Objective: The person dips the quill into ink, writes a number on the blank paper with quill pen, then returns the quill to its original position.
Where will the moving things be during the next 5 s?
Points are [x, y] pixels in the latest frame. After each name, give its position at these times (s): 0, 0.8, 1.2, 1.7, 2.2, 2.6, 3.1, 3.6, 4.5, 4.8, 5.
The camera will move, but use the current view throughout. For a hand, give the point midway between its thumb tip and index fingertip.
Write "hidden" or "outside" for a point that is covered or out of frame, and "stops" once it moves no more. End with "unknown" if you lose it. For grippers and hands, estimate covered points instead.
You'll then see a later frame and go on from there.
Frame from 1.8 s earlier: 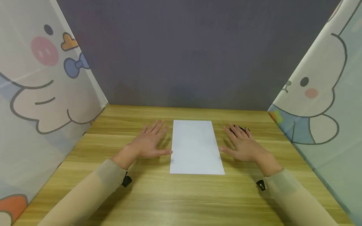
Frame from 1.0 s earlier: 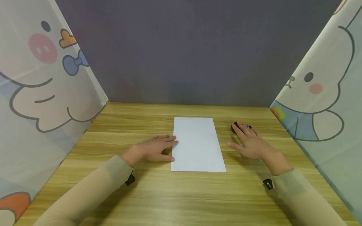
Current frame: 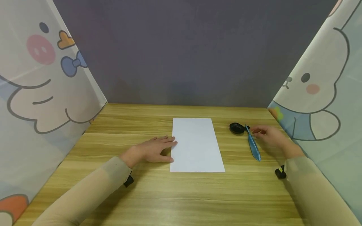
blue feather quill pen: [253, 144] [253, 144] [255, 143] [255, 132] [263, 117] [260, 110] [262, 107] [257, 109] [251, 111] stops
right hand: [255, 133] [252, 136] [254, 136] [256, 131] [256, 121] [251, 117] [251, 116] [247, 118] [244, 123] stops

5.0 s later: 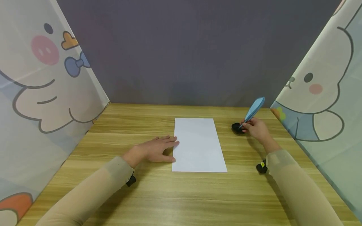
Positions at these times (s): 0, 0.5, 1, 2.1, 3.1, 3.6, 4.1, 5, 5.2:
blue feather quill pen: [253, 111] [256, 107] [242, 103] [219, 102] [211, 103] [210, 103] stops
right hand: [246, 123] [245, 118] [232, 115] [210, 114] [203, 113] stops

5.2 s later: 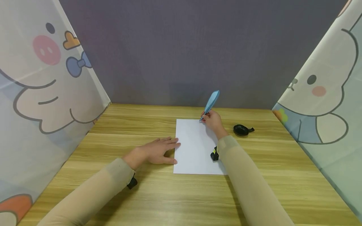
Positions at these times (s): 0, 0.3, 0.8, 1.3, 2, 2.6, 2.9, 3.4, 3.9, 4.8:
blue feather quill pen: [210, 105] [210, 104] [210, 104] [210, 105] [210, 105] [209, 105] [208, 105] [207, 106] [204, 107] [200, 108]
right hand: [203, 115] [203, 115] [203, 115] [203, 115] [203, 115] [203, 116] [202, 116] [201, 117] [198, 117] [194, 120]

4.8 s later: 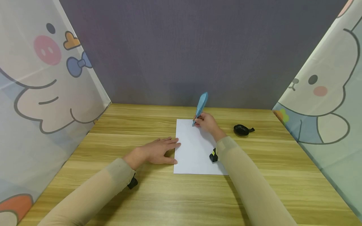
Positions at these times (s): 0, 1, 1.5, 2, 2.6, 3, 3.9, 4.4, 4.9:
blue feather quill pen: [200, 108] [197, 109] [195, 110] [194, 112] [193, 113] [192, 113] [189, 117] [188, 119] [187, 121]
right hand: [194, 120] [191, 121] [189, 123] [188, 124] [187, 127] [186, 128] [184, 132] [183, 134] [183, 137]

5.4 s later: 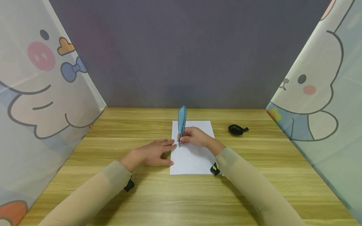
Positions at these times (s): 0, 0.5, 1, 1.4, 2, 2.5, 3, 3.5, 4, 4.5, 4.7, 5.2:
blue feather quill pen: [182, 125] [182, 127] [184, 130] [185, 132] [188, 135] [192, 138] [198, 139] [203, 139] [208, 138] [210, 137] [212, 136] [214, 136]
right hand: [179, 141] [179, 143] [180, 147] [182, 149] [186, 153] [190, 156] [195, 158] [201, 158] [205, 157] [208, 156] [209, 155] [212, 154]

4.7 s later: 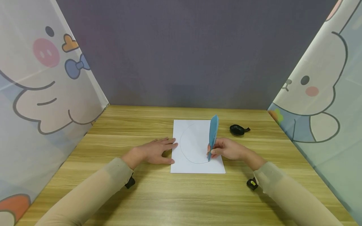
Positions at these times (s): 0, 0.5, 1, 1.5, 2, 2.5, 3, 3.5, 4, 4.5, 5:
blue feather quill pen: [213, 136] [215, 135] [216, 134] [217, 132] [218, 127] [218, 123] [217, 120] [216, 117] [213, 115] [209, 114] [205, 114]
right hand: [210, 154] [213, 153] [214, 152] [216, 149] [216, 144] [217, 140] [215, 136] [214, 133] [211, 130] [207, 128] [202, 128]

